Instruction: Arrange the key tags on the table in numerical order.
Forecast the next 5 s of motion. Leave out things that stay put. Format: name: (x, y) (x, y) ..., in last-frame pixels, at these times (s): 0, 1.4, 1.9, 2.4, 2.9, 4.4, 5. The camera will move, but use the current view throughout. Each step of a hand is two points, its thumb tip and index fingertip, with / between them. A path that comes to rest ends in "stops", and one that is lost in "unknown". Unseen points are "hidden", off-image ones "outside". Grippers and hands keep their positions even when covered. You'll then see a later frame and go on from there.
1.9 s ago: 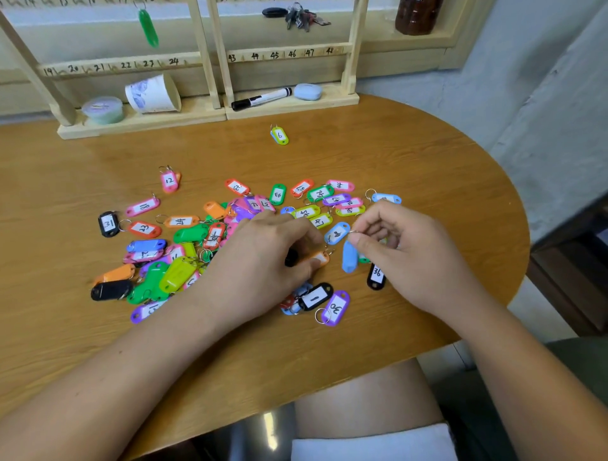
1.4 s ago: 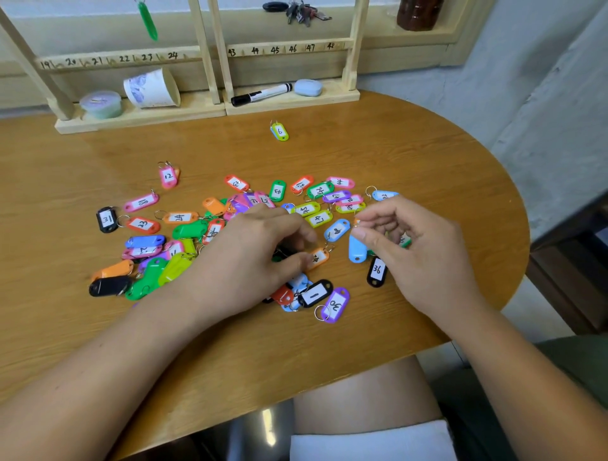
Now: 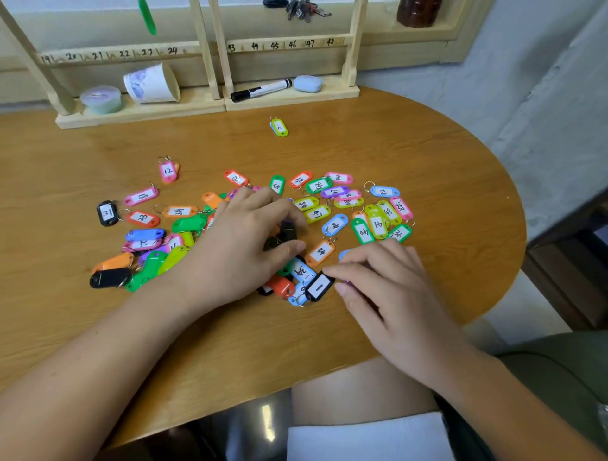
black key tag 1: (319, 286) (325, 227) (293, 190) (182, 128) (159, 138) (143, 146) (143, 146)
green key tag 2: hidden (292, 280) (273, 232) (121, 161) (116, 135) (162, 142) (165, 145)
left hand: (304, 244)/(305, 226) (290, 289)/(290, 264) (261, 234)/(253, 226) (121, 153)/(128, 145) (111, 131)/(109, 128) (117, 124)/(118, 121) (119, 164)/(120, 156)
right hand: (346, 283)/(332, 270) (335, 233)/(333, 228) (304, 192)/(303, 191) (193, 137)/(197, 133) (164, 135)/(165, 134) (160, 128)/(171, 129) (248, 148)/(239, 148)

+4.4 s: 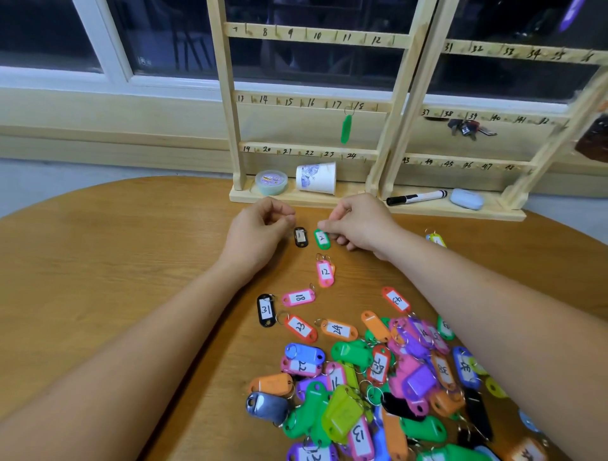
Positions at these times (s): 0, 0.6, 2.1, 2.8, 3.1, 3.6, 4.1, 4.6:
left hand: (290, 216)/(292, 214) (288, 261)/(293, 254) outside outside outside outside outside outside
right hand: (320, 223)/(330, 225) (438, 285)/(431, 285) outside outside outside outside outside/(487, 455) outside

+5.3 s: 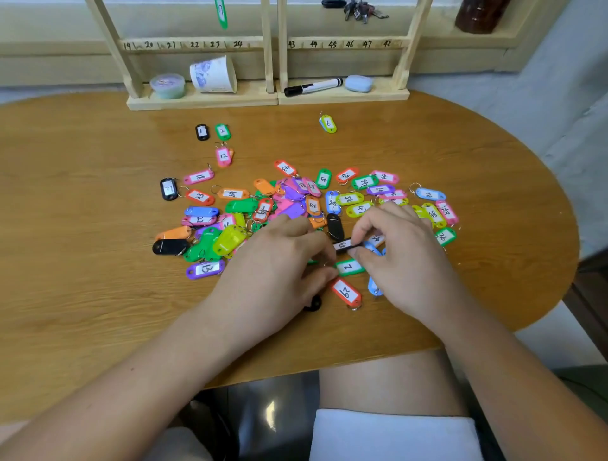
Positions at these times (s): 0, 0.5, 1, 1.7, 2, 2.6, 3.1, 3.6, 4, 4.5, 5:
black key tag 1: (313, 303) (313, 303) (294, 289) (183, 119) (190, 101) (202, 119) (198, 130) stops
green key tag 2: (350, 267) (356, 270) (349, 244) (239, 104) (226, 106) (219, 124) (219, 128) stops
yellow key tag 14: (229, 240) (229, 240) (229, 240) (229, 240) (229, 240) (229, 240) (229, 240) (229, 240) (229, 240) (232, 240) (244, 245)
left hand: (337, 269)/(332, 259) (325, 289)/(323, 266) (293, 287)/(287, 281) (182, 130)/(184, 111) (180, 106)/(187, 98) (207, 113)/(190, 116) (204, 116)/(198, 121) (186, 106)/(182, 109) (168, 200)/(160, 189) (162, 253)/(155, 245) (164, 267)/(160, 254)
right hand: (350, 252)/(358, 245) (353, 273)/(359, 262) (345, 250)/(351, 249) (239, 116)/(249, 114) (226, 104)/(228, 106) (217, 123)/(227, 125) (219, 128)/(230, 128) (237, 119)/(235, 124) (213, 198)/(207, 197) (215, 250)/(207, 229) (229, 256)/(223, 238)

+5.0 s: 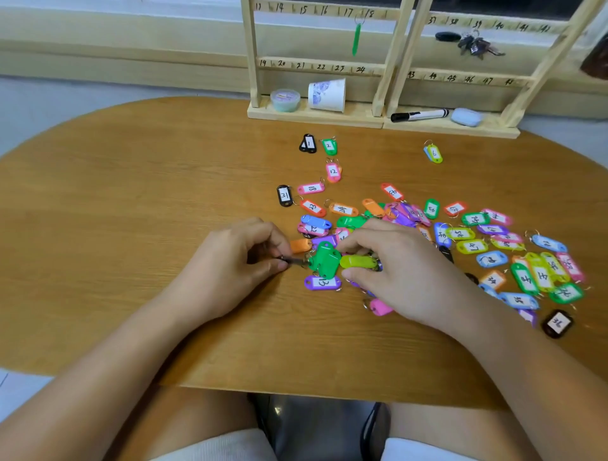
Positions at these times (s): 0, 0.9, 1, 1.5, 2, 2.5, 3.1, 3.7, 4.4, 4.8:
black key tag 20: (294, 260) (293, 305) (293, 305) (287, 304) (287, 304) (289, 300) (328, 265) (446, 184) (461, 179) (471, 175)
yellow key tag 14: (359, 262) (354, 311) stops
yellow key tag 17: hidden (368, 271) (368, 271) (378, 278) (376, 278) (362, 287) (354, 289) stops
left hand: (282, 269)/(286, 257) (288, 297)/(282, 293) (293, 290)/(291, 285) (308, 303)/(315, 297) (309, 254)/(310, 245) (304, 312)/(304, 291) (325, 258)/(318, 254) (321, 249)/(327, 245) (311, 256)/(317, 250) (316, 288)/(322, 267)
right hand: (345, 270)/(340, 252) (378, 274)/(369, 262) (375, 285)/(371, 273) (392, 301)/(382, 296) (370, 290)/(393, 281) (388, 300)/(375, 289) (356, 279)/(358, 280) (441, 184)/(448, 181) (448, 172)/(450, 172) (361, 278)/(362, 268)

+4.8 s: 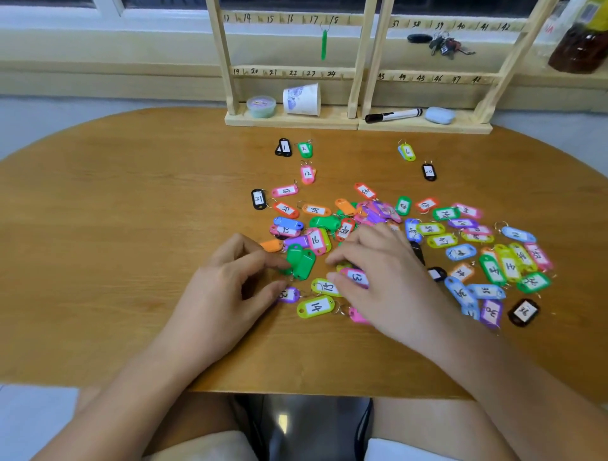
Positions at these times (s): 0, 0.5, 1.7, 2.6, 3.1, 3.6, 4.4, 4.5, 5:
yellow key tag 17: (326, 287) (327, 290) (394, 170) stops
green key tag 19: (302, 262) (302, 262) (304, 256) (313, 275) (313, 275) (313, 275) (313, 275) (313, 275) (309, 270)
green key tag 19: hidden hidden hidden (288, 255) (290, 251) (294, 250) (270, 258) (268, 256) (270, 261)
left hand: (284, 286)/(289, 266) (285, 275)/(286, 260) (307, 258)/(298, 248) (289, 271)/(318, 259) (295, 265)/(290, 246) (277, 254)/(287, 244) (260, 237)/(260, 246) (255, 235)/(257, 243) (271, 256)/(264, 252)
right hand: (330, 276)/(331, 266) (324, 294)/(332, 288) (399, 166)/(405, 166) (345, 259)/(341, 258) (347, 274)/(348, 262) (360, 288)/(363, 283) (337, 275)/(341, 270) (326, 276)/(335, 269) (307, 268)/(315, 259)

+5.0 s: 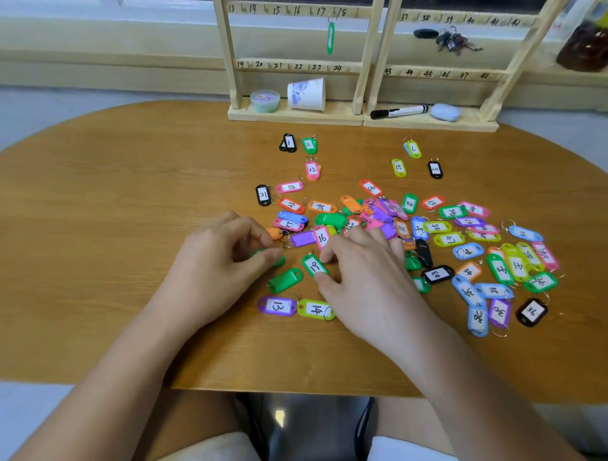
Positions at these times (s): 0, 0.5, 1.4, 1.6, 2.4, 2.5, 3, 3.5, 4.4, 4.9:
green key tag 19: (315, 268) (313, 260) (329, 196) (353, 179) (375, 183) (374, 183) (433, 160) (424, 165) stops
green key tag 19: (276, 259) (273, 265) (325, 209) (344, 191) (379, 192) (378, 192) (434, 165) (423, 168) (427, 164) (427, 164)
pink key tag 16: (323, 239) (323, 239) (323, 239) (323, 239) (323, 239) (323, 239) (323, 239) (323, 239) (321, 237) (336, 216)
left hand: (277, 254)/(271, 250) (267, 261)/(262, 253) (320, 213)/(317, 210) (343, 200)/(337, 191) (373, 187)/(347, 169) (372, 187)/(349, 169) (354, 185)/(338, 174) (329, 190)/(328, 186) (327, 247)/(325, 228) (329, 213)/(324, 188)
right hand: (314, 266)/(322, 257) (323, 254)/(322, 253) (339, 204)/(340, 203) (364, 185)/(363, 185) (378, 189)/(383, 187) (377, 190)/(382, 187) (431, 159)/(433, 159) (425, 163)/(428, 167) (363, 201)/(362, 204) (338, 213)/(342, 213)

